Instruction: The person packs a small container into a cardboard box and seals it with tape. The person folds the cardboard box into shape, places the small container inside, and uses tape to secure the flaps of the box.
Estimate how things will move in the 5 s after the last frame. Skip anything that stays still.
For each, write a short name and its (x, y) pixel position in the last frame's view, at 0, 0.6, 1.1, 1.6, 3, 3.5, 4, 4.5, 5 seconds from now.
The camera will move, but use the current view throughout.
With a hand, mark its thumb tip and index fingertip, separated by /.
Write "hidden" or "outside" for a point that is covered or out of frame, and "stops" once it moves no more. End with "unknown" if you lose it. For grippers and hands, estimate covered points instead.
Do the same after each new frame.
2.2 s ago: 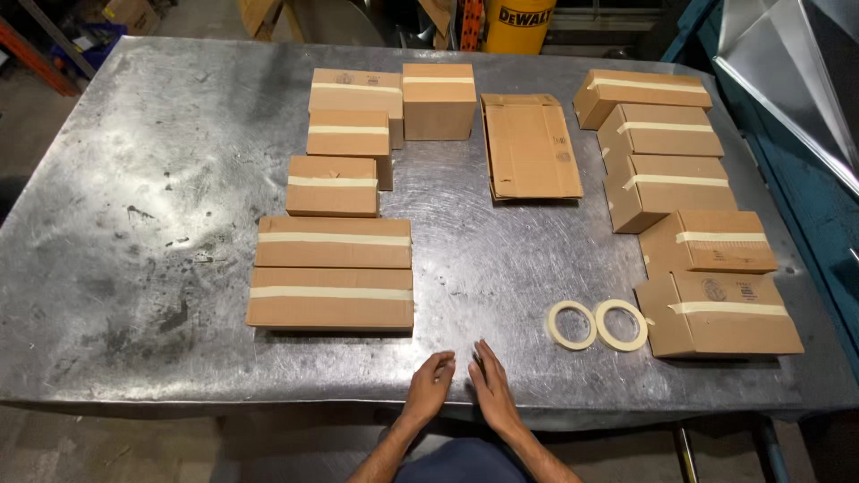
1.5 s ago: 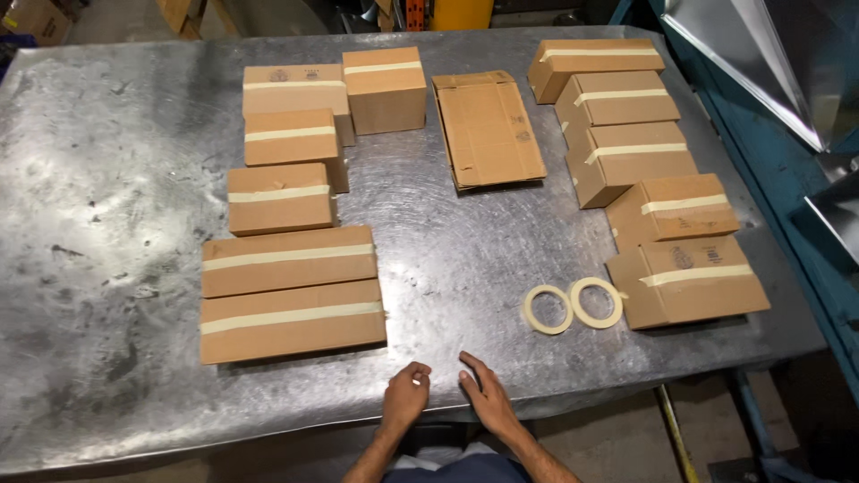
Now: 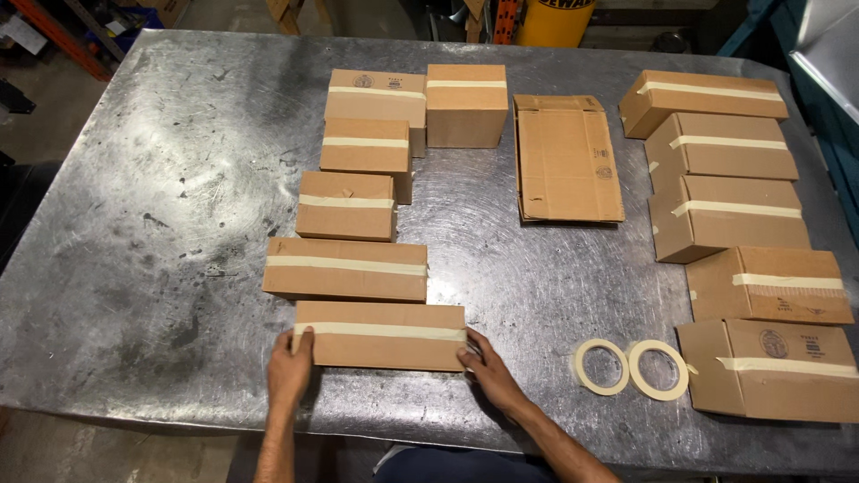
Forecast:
long cardboard box: (380, 337) (504, 328) (524, 312) (507, 317) (507, 344) stops
strip of masking tape: (380, 330) (505, 323) (525, 307) (508, 312) (506, 339) stops
left hand: (308, 330)/(301, 331) (446, 338)/(424, 322) (467, 333)/(442, 306) (451, 331)/(426, 308) (419, 334)/(420, 336) stops
right hand: (462, 352)/(464, 328) (584, 338)/(586, 324) (604, 321)/(608, 308) (578, 335)/(591, 319) (569, 375)/(584, 362) (566, 369)/(585, 359) (599, 355)/(587, 344) (584, 367)/(587, 351) (510, 406)/(522, 376)

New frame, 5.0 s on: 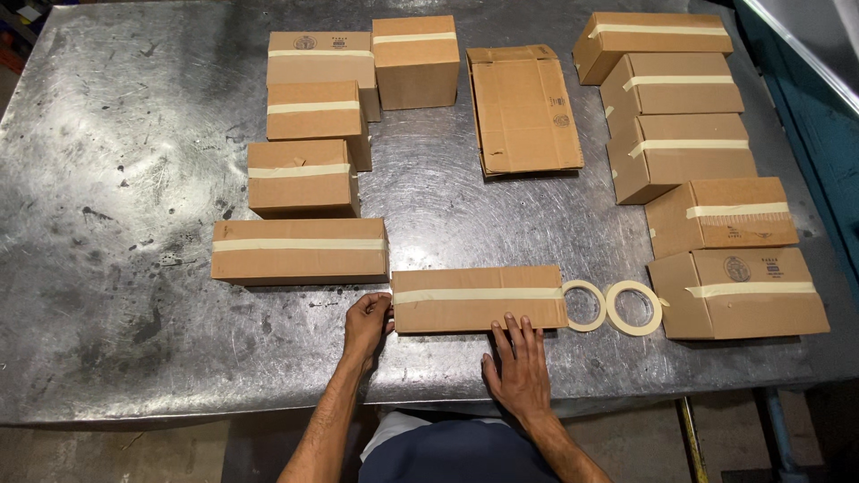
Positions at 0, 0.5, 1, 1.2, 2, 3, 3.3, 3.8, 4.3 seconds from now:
strip of masking tape: (478, 294) (477, 293) (479, 294) (480, 292) (569, 215) (483, 119) (388, 230) (340, 370) (293, 462)
left hand: (388, 297)/(391, 298) (383, 293)/(386, 293) (384, 311)/(392, 296) (393, 293)/(403, 282) (574, 137)/(576, 128) (457, 87)/(461, 90) (321, 190)/(336, 174) (273, 388)/(287, 359) (301, 437)/(301, 434)

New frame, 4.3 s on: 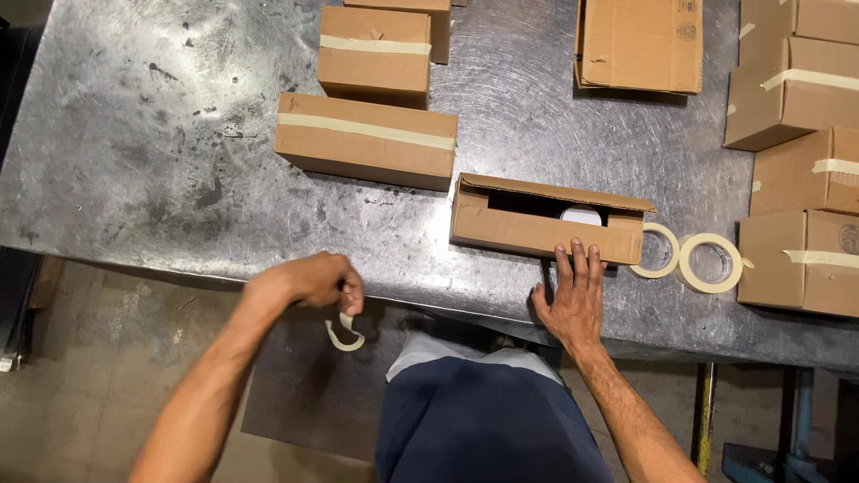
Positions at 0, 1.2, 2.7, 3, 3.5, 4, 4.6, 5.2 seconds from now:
long cardboard box: (548, 220) (556, 217) (565, 223) (559, 221) (558, 218) (559, 218) (547, 223) (550, 224)
small jar with white lid: (580, 217) (580, 217) (580, 217) (580, 217) (580, 217) (580, 217) (590, 226) (594, 129)
strip of masking tape: (344, 337) hidden (387, 285) (387, 285) (387, 285) (387, 285) (387, 285) hidden
left hand: (351, 318)/(352, 315) (501, 203)/(504, 175) (510, 189)/(504, 177) (472, 199)/(476, 180) (450, 191)/(462, 182) (505, 195)/(501, 189) (571, 248)/(594, 208) (585, 152)/(595, 98)
right hand: (542, 285)/(557, 247) (583, 266)/(604, 230) (678, 243)/(697, 240) (675, 242)/(685, 236) (656, 249)/(662, 237) (657, 256)/(672, 227) (648, 268)/(671, 232) (649, 264)/(671, 230)

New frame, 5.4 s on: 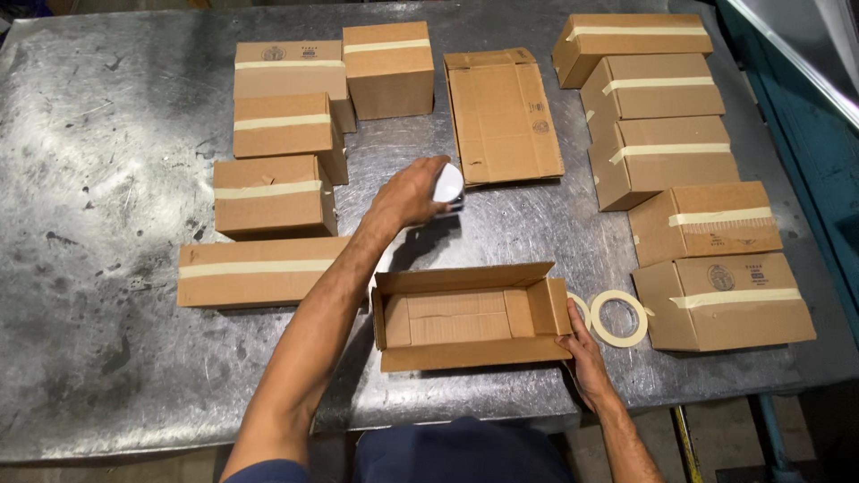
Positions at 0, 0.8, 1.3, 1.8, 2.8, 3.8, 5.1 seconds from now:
long cardboard box: (468, 317) (470, 327) (471, 311) (471, 314) (470, 307) (467, 325) (471, 349)
small jar with white lid: (447, 189) (439, 164) stops
left hand: (445, 212)/(444, 159) (438, 184)/(428, 130) (325, 278)/(339, 298) (396, 320)/(368, 301) (368, 309)/(351, 301) (412, 389)/(367, 309) (352, 353)/(353, 329)
right hand: (560, 337)/(570, 300) (564, 336)/(573, 302) (614, 304)/(588, 290) (564, 316)/(565, 302) (568, 316)/(574, 288) (555, 311)/(544, 274) (589, 324)/(576, 312)

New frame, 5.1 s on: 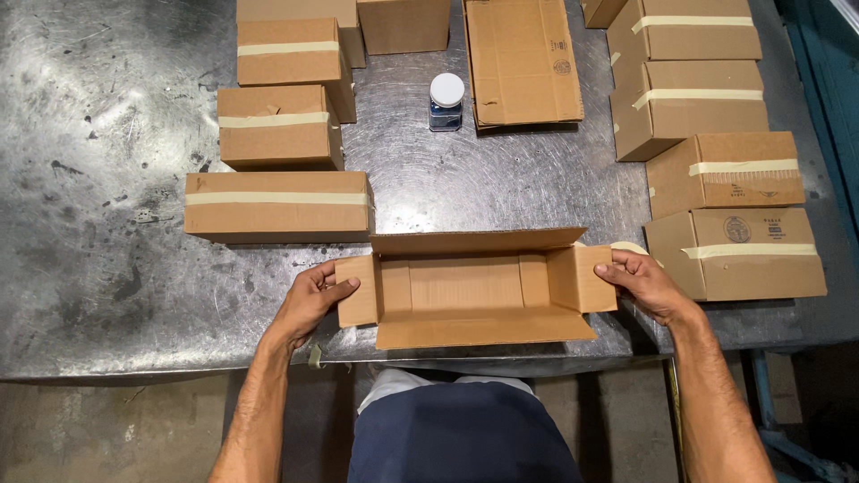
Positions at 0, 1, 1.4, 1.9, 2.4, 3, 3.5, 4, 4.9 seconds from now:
long cardboard box: (476, 287) (458, 291) (459, 293) (459, 293) (460, 301) (457, 279) (456, 269) (453, 273) (438, 269)
strip of masking tape: hidden (458, 288) (459, 290) (459, 288) (461, 318) (459, 285) (457, 272) stops
left hand: (358, 285)/(360, 263) (336, 309)/(359, 309) (336, 307)/(359, 304) (378, 257)/(363, 281) (380, 268)/(383, 267) (368, 236)/(369, 239) (402, 279)/(368, 245) (385, 292)/(361, 267) (372, 288)/(369, 272)
right hand: (597, 268)/(585, 257) (559, 292)/(551, 281) (560, 309)/(552, 280) (547, 261)/(551, 257) (535, 254)/(538, 254) (524, 250)/(533, 241) (568, 254)/(573, 249) (487, 323)/(480, 294) (484, 324)/(477, 295)

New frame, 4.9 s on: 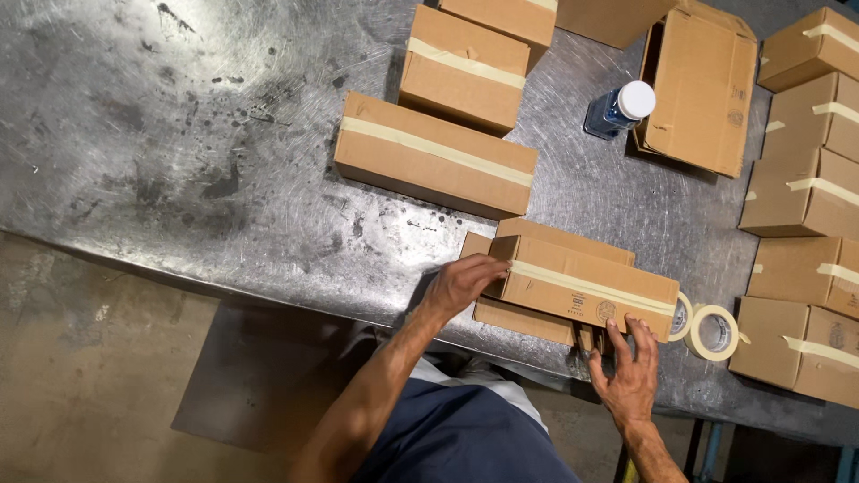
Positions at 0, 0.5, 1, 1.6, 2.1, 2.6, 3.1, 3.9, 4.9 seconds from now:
long cardboard box: (580, 284) (581, 286) (580, 286) (582, 286) (583, 287) (584, 292) (600, 299) (613, 301) (594, 296)
strip of masking tape: (591, 287) (591, 287) (591, 287) (591, 287) (591, 287) (591, 287) (596, 293) (682, 287) (855, 217)
left hand: (501, 278)/(509, 263) (509, 265)/(508, 267) (505, 271)/(503, 261) (505, 270)/(504, 266) (500, 268)/(497, 266) (493, 275)/(513, 255) (511, 273)/(512, 268) (761, 253)/(754, 252) outside
right hand: (598, 351)/(611, 324) (598, 354)/(612, 326) (596, 354)/(610, 326) (594, 352)/(609, 324) (598, 348)/(612, 323) (596, 349)/(608, 325) (590, 355)/(601, 328) (599, 346)/(608, 321) (572, 345)/(593, 320)

